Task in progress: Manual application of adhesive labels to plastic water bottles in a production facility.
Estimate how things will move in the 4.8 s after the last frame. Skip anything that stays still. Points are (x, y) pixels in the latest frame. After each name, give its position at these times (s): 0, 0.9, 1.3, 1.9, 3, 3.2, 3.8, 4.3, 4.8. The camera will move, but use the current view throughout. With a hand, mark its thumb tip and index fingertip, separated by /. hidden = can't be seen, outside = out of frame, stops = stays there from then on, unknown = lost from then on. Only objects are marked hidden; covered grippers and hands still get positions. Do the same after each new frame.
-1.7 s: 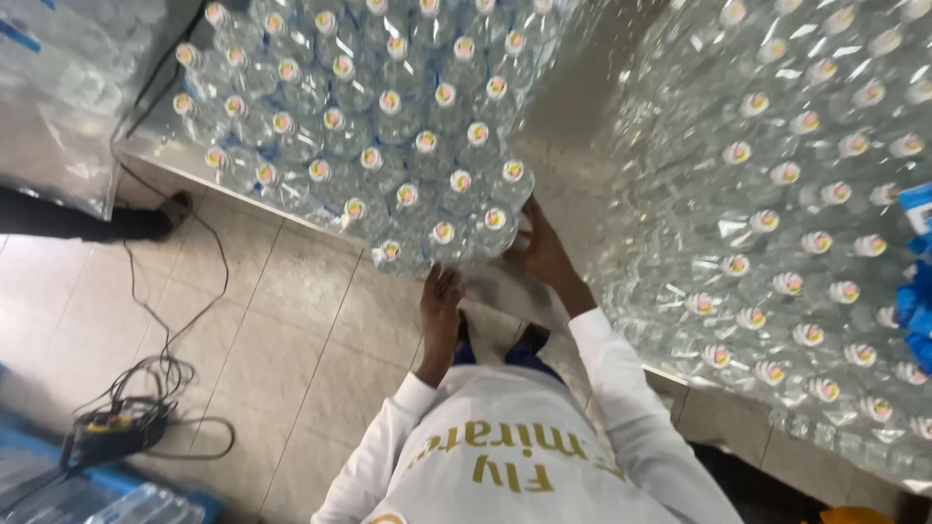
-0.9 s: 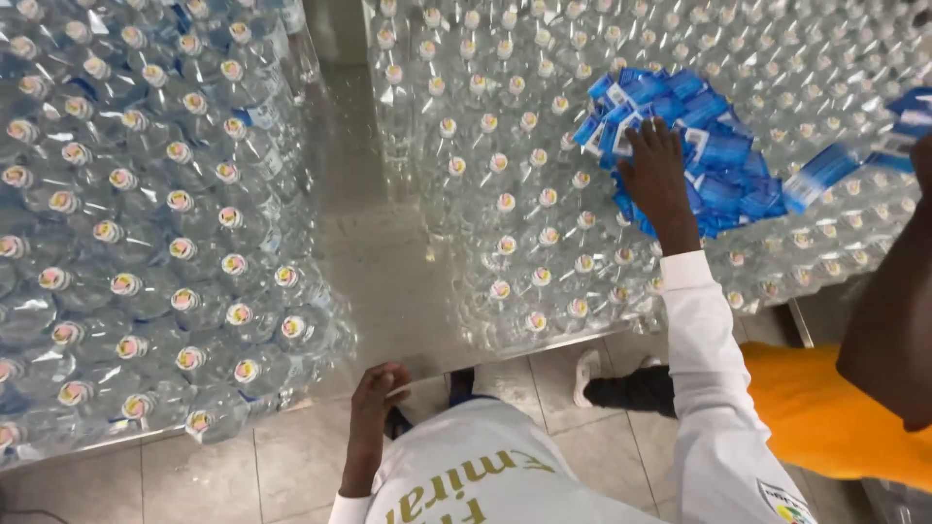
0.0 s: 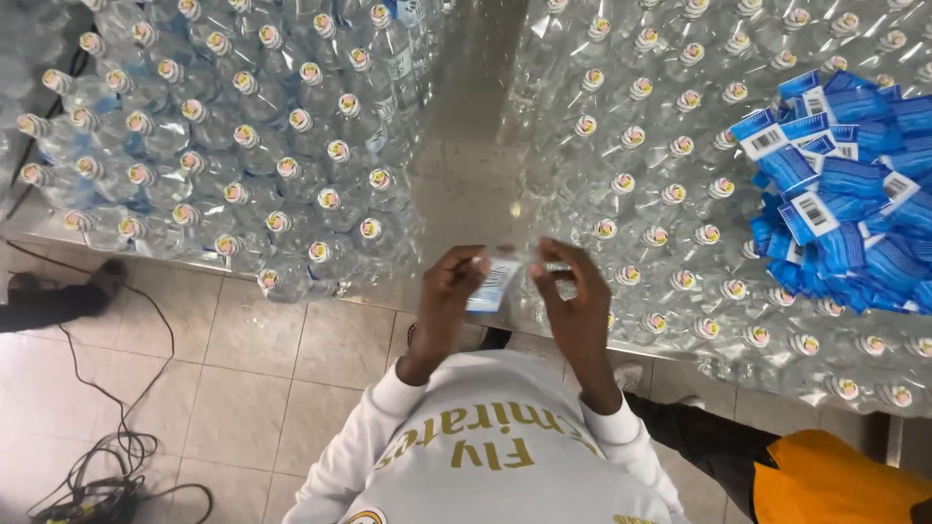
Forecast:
blue and white bottle label: (494, 284) (422, 277) (433, 281) hidden (473, 314) (473, 306) (467, 285) (468, 270) (466, 254)
left hand: (482, 266)/(487, 250) (401, 277)/(405, 263) (439, 285)/(427, 255) (427, 261)/(433, 297) (483, 308)/(476, 293) (480, 299)/(469, 288) (451, 271)/(453, 268) (439, 252)/(434, 246) (460, 237)/(466, 228)
right hand: (530, 267)/(542, 242) (463, 254)/(466, 243) (462, 250)/(465, 219) (443, 292)/(474, 305) (503, 249)/(492, 254) (510, 251)/(494, 258) (492, 284)/(483, 261) (504, 283)/(493, 274) (503, 272)/(498, 254)

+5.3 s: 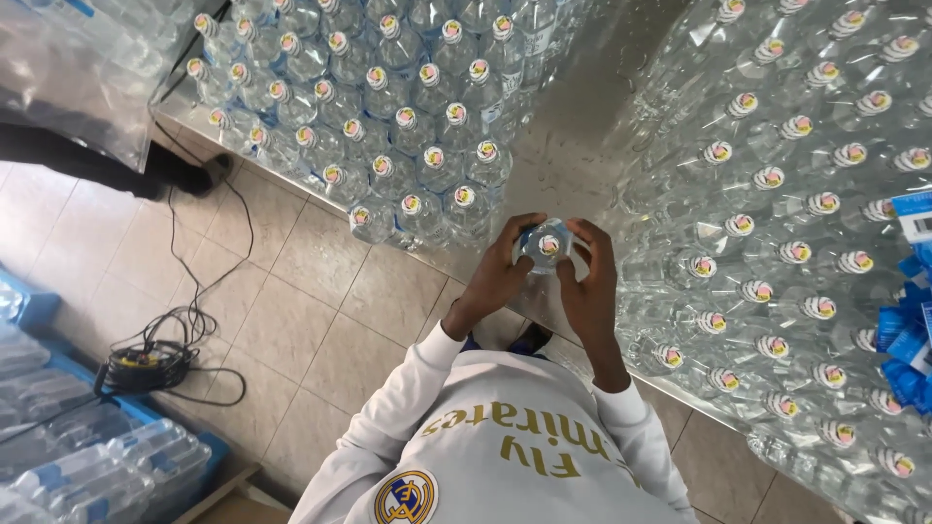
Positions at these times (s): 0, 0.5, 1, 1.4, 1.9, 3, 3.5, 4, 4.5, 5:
left hand: (523, 261)/(541, 217) (527, 251)/(536, 208) (530, 251)/(540, 216) (521, 247)/(532, 212) (521, 243)/(526, 201) (526, 262)/(535, 215) (527, 247)/(532, 212) (532, 255)/(538, 217) (521, 248)/(532, 218) (523, 254)/(531, 219)
right hand: (567, 256)/(572, 219) (554, 267)/(560, 254) (540, 275)/(543, 266) (534, 273)/(545, 266) (551, 247)/(572, 219) (567, 245)/(568, 216) (564, 245)/(567, 219) (566, 247)/(567, 221) (567, 249)/(571, 222) (570, 254)/(571, 228)

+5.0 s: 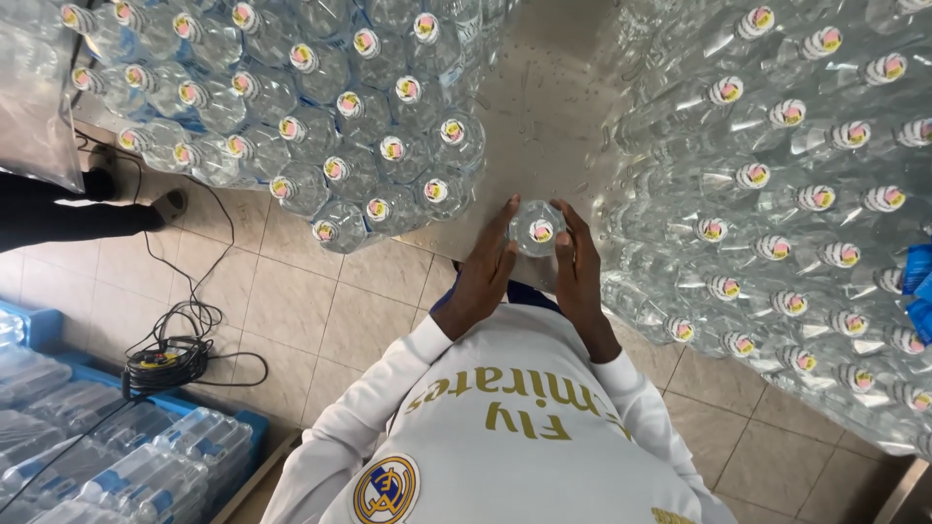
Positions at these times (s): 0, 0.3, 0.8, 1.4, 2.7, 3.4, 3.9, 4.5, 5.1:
clear capped water bottle: (537, 229) (544, 228) (550, 228) (550, 230) (480, 312) (482, 291) (476, 300) (507, 250) (480, 125)
left hand: (513, 244)/(516, 202) (510, 243)/(515, 200) (513, 242)/(516, 199) (535, 255)/(512, 195) (502, 253)/(504, 208) (504, 249)/(510, 206) (496, 240)/(506, 210) (500, 226)/(500, 212) (467, 260)/(465, 242)
right hand: (565, 237)/(564, 202) (567, 237)/(563, 202) (570, 233)/(560, 206) (555, 245)/(565, 200) (557, 249)/(559, 210) (567, 248)/(566, 210) (564, 247)/(566, 213) (504, 235)/(530, 206) (491, 151)/(539, 89)

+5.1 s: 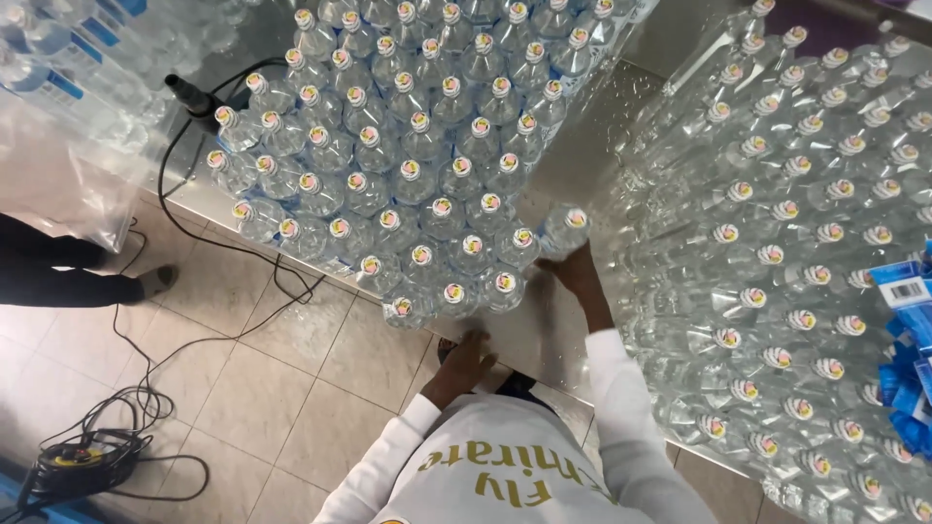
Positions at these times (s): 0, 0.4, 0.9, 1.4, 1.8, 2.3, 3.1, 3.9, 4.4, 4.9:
clear capped water bottle: (565, 231) (528, 206) (542, 196) stops
clear capped water bottle: hidden hidden hidden (637, 246) (598, 294) (686, 324) stops
blue and white bottle label: hidden hidden hidden hidden hidden hidden (797, 305) (652, 327) (618, 316) hidden
left hand: (493, 354)/(489, 338) (506, 340)/(494, 318) (498, 356)/(501, 344) (521, 352)/(528, 348) (539, 351)/(542, 343) (537, 357)/(537, 355) (661, 327)/(658, 342) (620, 283)/(620, 317) (587, 259)/(598, 298) (628, 322)/(643, 283)
right hand: (527, 259)/(567, 216) (506, 237)/(536, 190) (651, 230)/(695, 235) (666, 226)/(691, 227) (617, 269)/(627, 260) (727, 255)/(733, 227) (815, 317)/(817, 295) (630, 303)/(637, 318) (633, 275)/(629, 288) (595, 295)/(613, 315)

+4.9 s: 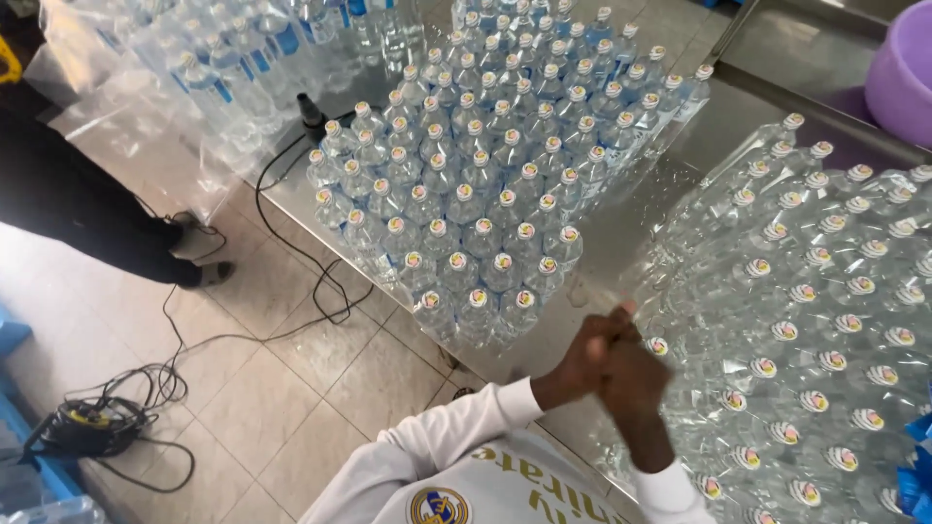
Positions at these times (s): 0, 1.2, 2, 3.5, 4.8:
blue and white bottle label: hidden (623, 350) (606, 349) (652, 351) (618, 350)
left hand: (619, 371)/(641, 340) (640, 342)/(641, 336) (596, 333)/(603, 327) (652, 334)/(667, 314) (608, 355)/(619, 324)
right hand: (595, 348)/(611, 375) (639, 363)/(651, 330) (620, 361)/(637, 350) (598, 366)/(650, 353) (630, 367)/(634, 368)

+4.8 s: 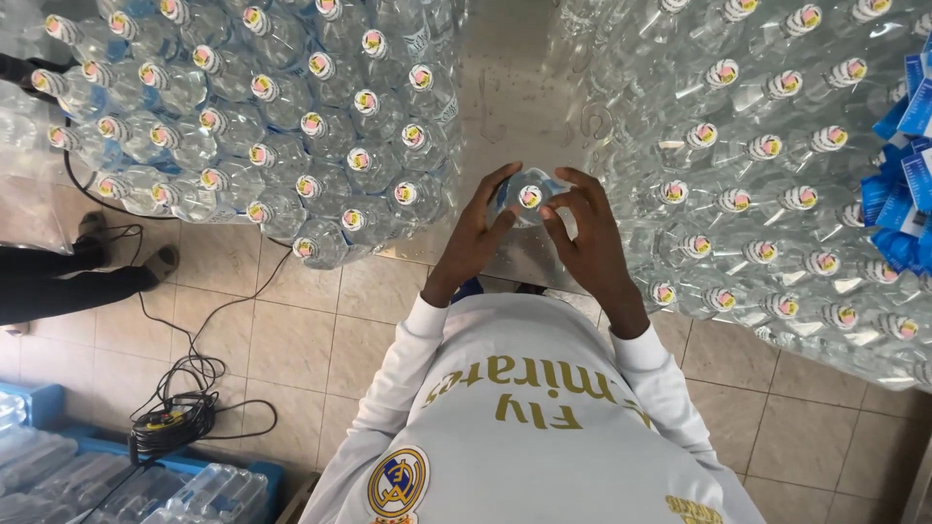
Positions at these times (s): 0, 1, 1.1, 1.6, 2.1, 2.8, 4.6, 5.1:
clear capped water bottle: (529, 199) (521, 197) (520, 196) (518, 196) (516, 197) (513, 193) (433, 21) (433, 21)
clear capped water bottle: hidden hidden hidden hidden hidden hidden (586, 53) (564, 160)
left hand: (516, 207)/(518, 162) (504, 211)/(503, 169) (500, 209)/(502, 169) (498, 208)/(501, 169) (491, 209)/(492, 173) (488, 202)/(487, 195) unknown
right hand: (545, 209)/(550, 206) (555, 198)/(552, 164) (559, 198)/(550, 169) (557, 197)/(545, 172) (554, 202)/(547, 174) (493, 215)/(525, 175) (590, 26)/outside (555, 147)/(569, 112)

